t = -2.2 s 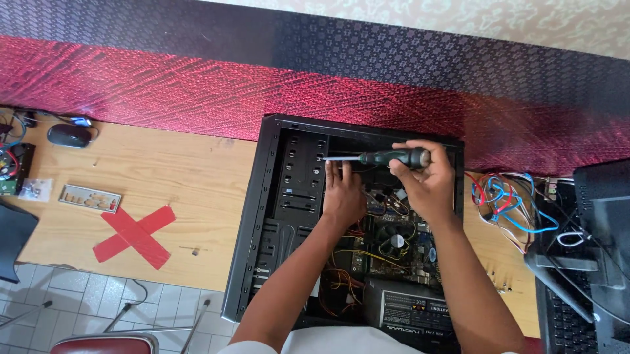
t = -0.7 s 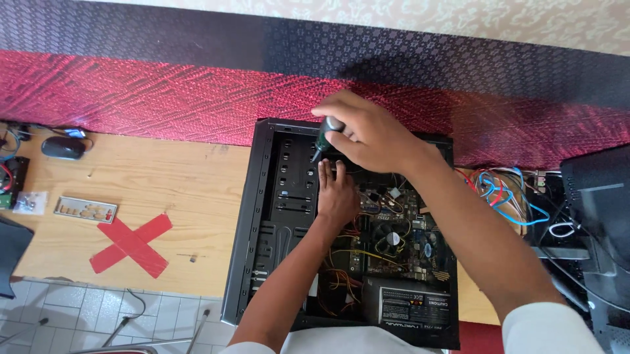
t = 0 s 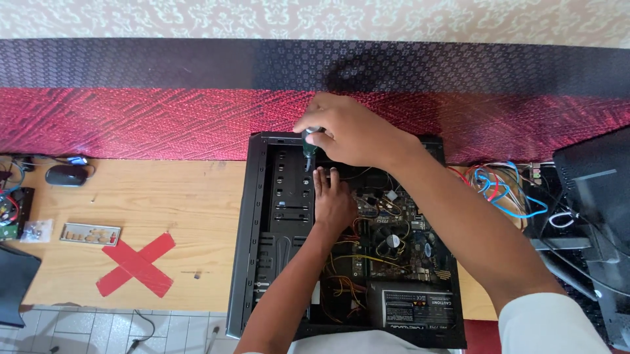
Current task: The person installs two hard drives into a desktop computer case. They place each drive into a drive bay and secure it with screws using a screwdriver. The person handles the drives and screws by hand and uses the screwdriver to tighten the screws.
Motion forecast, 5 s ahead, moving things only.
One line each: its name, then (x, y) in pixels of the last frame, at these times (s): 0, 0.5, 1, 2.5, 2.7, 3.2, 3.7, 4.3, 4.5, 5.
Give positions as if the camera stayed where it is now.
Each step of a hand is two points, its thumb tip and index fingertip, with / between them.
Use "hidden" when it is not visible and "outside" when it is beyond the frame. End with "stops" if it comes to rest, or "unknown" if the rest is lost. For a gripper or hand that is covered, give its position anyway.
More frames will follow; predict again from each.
left hand: (353, 195)/(342, 188) (338, 198)/(338, 171) (338, 198)/(340, 173) stops

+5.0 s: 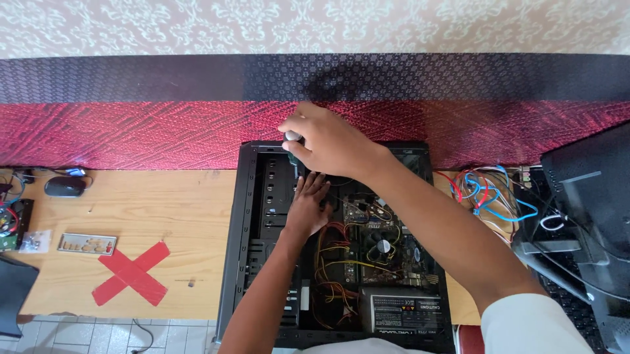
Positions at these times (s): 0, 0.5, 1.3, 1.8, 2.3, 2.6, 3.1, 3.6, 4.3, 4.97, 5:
right hand: (290, 147)/(284, 136) (295, 151)/(279, 139) (300, 152)/(278, 141) (295, 161)/(285, 151) (286, 157)/(281, 130) (291, 151)/(279, 130) (299, 157)/(298, 137) (293, 158)/(275, 149) (286, 143)/(274, 130) (290, 148)/(281, 130) (291, 147)/(278, 130)

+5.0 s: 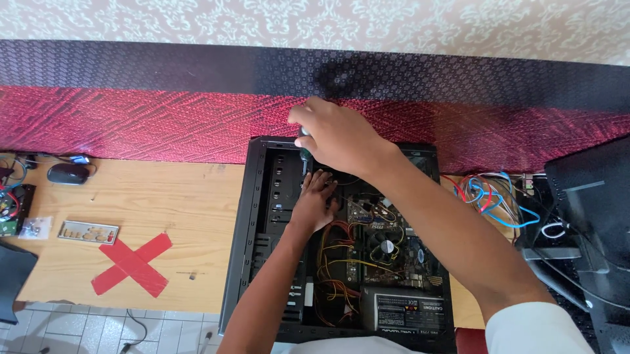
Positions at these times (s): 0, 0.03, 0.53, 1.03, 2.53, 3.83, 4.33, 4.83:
right hand: (304, 143)/(296, 124) (306, 142)/(294, 124) (304, 136)/(300, 119) (308, 143)/(293, 132) (317, 150)/(299, 141) (299, 152)/(312, 134) (320, 149)/(311, 141) (311, 141)/(300, 127)

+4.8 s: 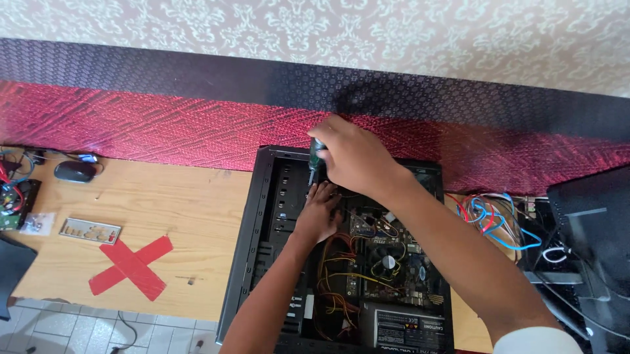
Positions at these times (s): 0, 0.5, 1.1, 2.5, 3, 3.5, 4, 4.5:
right hand: (322, 154)/(312, 141) (327, 153)/(323, 139) (305, 155)/(324, 140) (320, 175)/(320, 157) (300, 166)/(307, 164) (295, 141)/(310, 157) (294, 140)/(299, 151) (318, 166)/(328, 166)

